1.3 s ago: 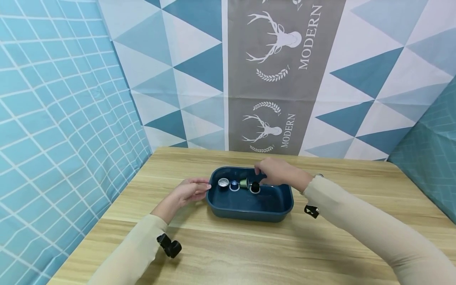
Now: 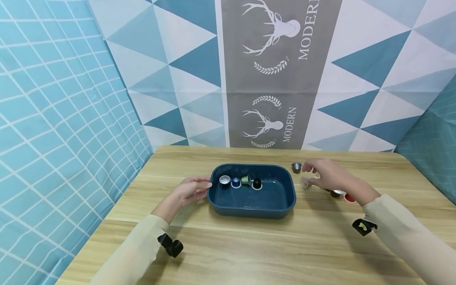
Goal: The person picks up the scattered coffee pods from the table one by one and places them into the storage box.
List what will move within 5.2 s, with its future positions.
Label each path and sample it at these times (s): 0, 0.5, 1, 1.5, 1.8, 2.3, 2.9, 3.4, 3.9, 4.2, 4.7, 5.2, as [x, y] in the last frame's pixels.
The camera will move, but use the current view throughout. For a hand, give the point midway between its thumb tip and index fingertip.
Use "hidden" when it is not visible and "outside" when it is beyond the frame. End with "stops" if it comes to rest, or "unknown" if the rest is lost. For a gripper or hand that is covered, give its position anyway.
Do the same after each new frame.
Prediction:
dark coffee pod with silver lid: [336, 192] [336, 192] [336, 192] [337, 189] [337, 189] [336, 189] [330, 190] [322, 192] [318, 191] [315, 190] [314, 184] [309, 180]
right hand: [302, 178] [316, 182] [328, 186] [332, 192] [332, 192] [332, 194] [325, 193] [316, 195] [311, 195] [309, 192] [306, 187] [302, 184]

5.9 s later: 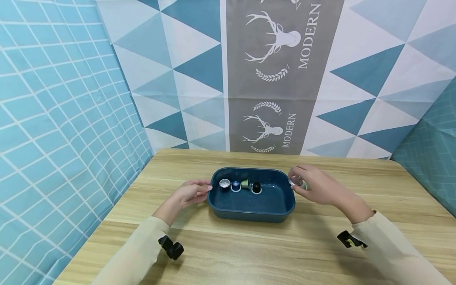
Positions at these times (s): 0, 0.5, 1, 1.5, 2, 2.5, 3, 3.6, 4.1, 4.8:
dark coffee pod with silver lid: [296, 181] [289, 179] [281, 176] [272, 174] [265, 174] hidden hidden [265, 186] stops
right hand: [287, 185] [282, 184] [273, 181] [263, 181] [260, 180] [258, 183] [259, 185] [258, 185] [259, 185] [262, 187]

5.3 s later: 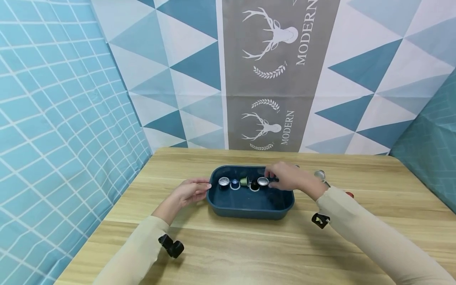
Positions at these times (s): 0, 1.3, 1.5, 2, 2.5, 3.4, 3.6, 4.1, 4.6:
right hand: [265, 183] [277, 178] [279, 177] [287, 174] [293, 176] [301, 181] [301, 182] [299, 186] [299, 188]

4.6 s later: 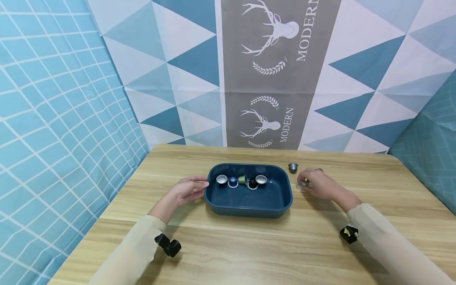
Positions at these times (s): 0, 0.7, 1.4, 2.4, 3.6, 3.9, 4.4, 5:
olive green coffee pod: [302, 184] [301, 184] [299, 183] [297, 179] [287, 178] [282, 178] [272, 177] [260, 177]
right hand: [298, 187] [296, 186] [294, 185] [291, 181] [281, 180] [275, 181] [265, 180] [253, 179]

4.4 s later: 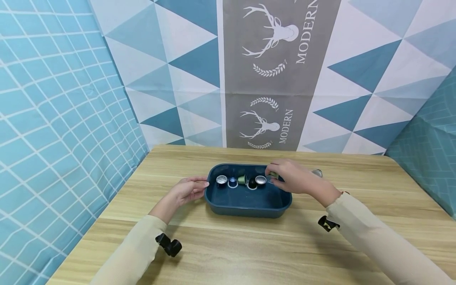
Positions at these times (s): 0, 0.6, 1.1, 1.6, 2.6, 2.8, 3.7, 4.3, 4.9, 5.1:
olive green coffee pod: [272, 177] [261, 176] [250, 179] [237, 177] [222, 186] [222, 186] [223, 191] stops
right hand: [265, 180] [253, 179] [243, 181] [230, 179] [214, 190] [214, 189] [219, 185] [241, 181] [267, 181] [276, 181]

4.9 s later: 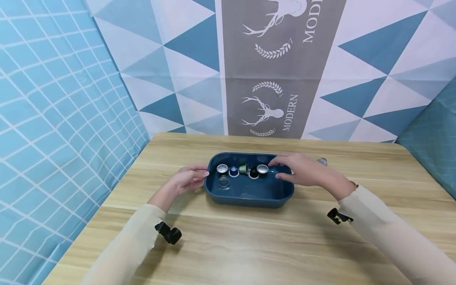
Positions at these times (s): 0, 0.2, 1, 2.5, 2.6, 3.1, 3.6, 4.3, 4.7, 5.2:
red coffee pod: hidden hidden hidden [347, 185] [347, 185] [347, 186] [344, 186] [338, 182] [333, 177] [327, 173]
right hand: [269, 173] [279, 173] [321, 176] [343, 187] [343, 187] [344, 188] [343, 189] [336, 185] [332, 179] [326, 175]

